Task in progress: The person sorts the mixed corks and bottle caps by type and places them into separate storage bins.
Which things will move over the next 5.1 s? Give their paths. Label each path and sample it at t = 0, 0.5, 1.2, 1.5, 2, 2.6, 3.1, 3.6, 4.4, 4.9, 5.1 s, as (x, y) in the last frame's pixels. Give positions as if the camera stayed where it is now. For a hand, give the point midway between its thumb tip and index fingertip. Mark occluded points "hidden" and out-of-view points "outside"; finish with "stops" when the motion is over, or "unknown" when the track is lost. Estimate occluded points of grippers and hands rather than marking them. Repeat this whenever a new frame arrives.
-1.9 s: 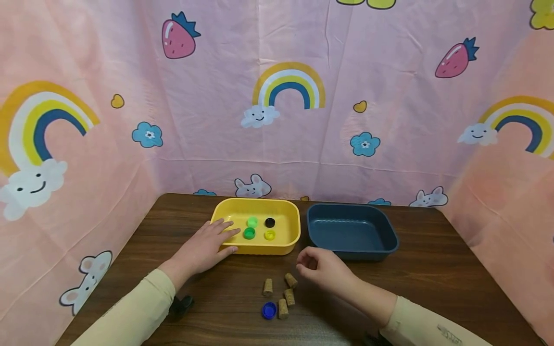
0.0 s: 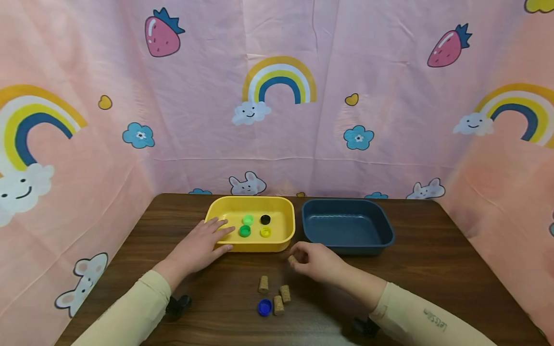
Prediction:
brown cork: (293, 260) (301, 243) (321, 209) (322, 206) (319, 219) stops
right hand: (281, 260) (290, 242) (312, 206) (313, 205) (312, 221) (311, 219) (312, 208) (307, 200) (301, 247) (287, 266) (280, 279)

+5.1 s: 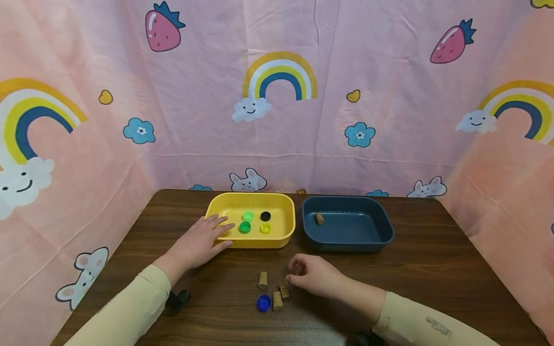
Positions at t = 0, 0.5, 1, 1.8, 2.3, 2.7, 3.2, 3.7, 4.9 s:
brown cork: (284, 290) (282, 288) (282, 286) (287, 279) (295, 258) (310, 232) (327, 214) (334, 210) (330, 218)
right hand: (279, 275) (272, 288) (273, 290) (276, 281) (285, 260) (298, 233) (315, 209) (324, 208) (322, 216)

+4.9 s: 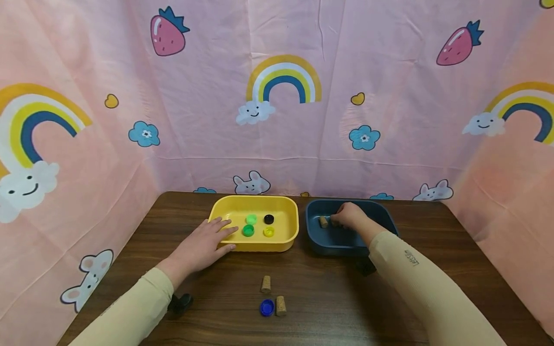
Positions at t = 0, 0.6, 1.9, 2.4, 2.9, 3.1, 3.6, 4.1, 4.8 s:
right hand: (326, 219) (327, 213) (302, 265) (274, 290) (265, 301) (265, 301) (265, 304) (266, 307) (271, 299)

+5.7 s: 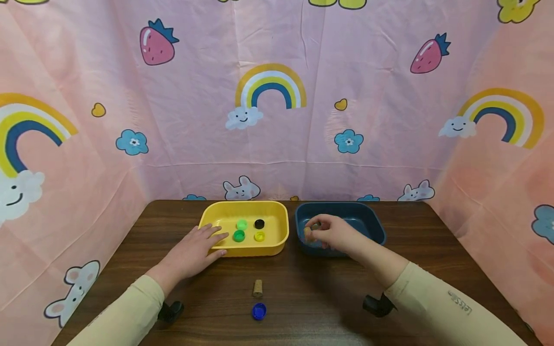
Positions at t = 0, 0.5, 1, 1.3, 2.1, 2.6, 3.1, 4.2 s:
brown cork: (308, 233) (331, 216) (335, 213) (335, 216) (334, 220) stops
right hand: (297, 232) (321, 212) (326, 212) (327, 216) (326, 220) (330, 215) (322, 212) (284, 256)

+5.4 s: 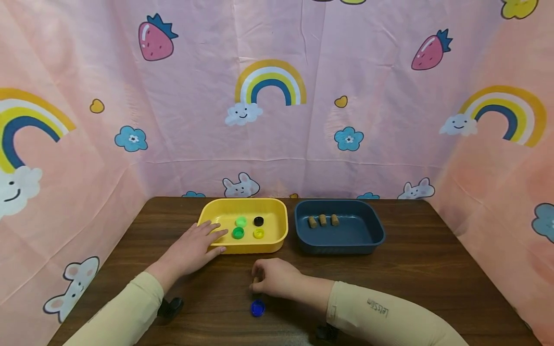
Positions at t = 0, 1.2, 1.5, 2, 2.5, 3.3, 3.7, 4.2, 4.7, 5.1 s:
brown cork: (256, 282) (259, 276) (273, 264) (299, 244) (319, 227) (348, 211) (346, 216) stops
right hand: (243, 284) (249, 279) (262, 264) (287, 243) (307, 226) (337, 208) (338, 217) (337, 221) (340, 214) (338, 208)

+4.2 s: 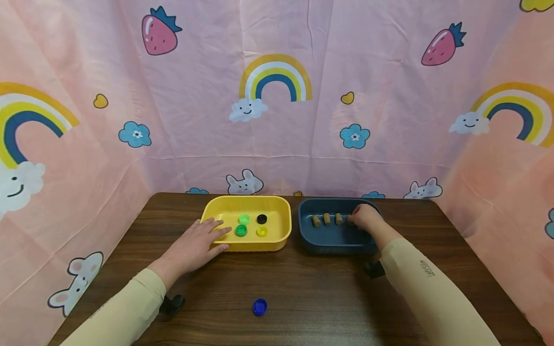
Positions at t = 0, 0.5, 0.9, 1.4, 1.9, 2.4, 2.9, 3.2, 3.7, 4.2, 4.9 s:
blue bottle cap: (260, 307) (260, 307) (260, 307) (260, 307) (260, 307) (260, 307) (260, 307) (261, 308) (261, 306) (263, 298) (268, 258)
right hand: (341, 220) (344, 213) (342, 207) (324, 232) (299, 251) (259, 297) (248, 308) (247, 311) (248, 311) (249, 302) (257, 262)

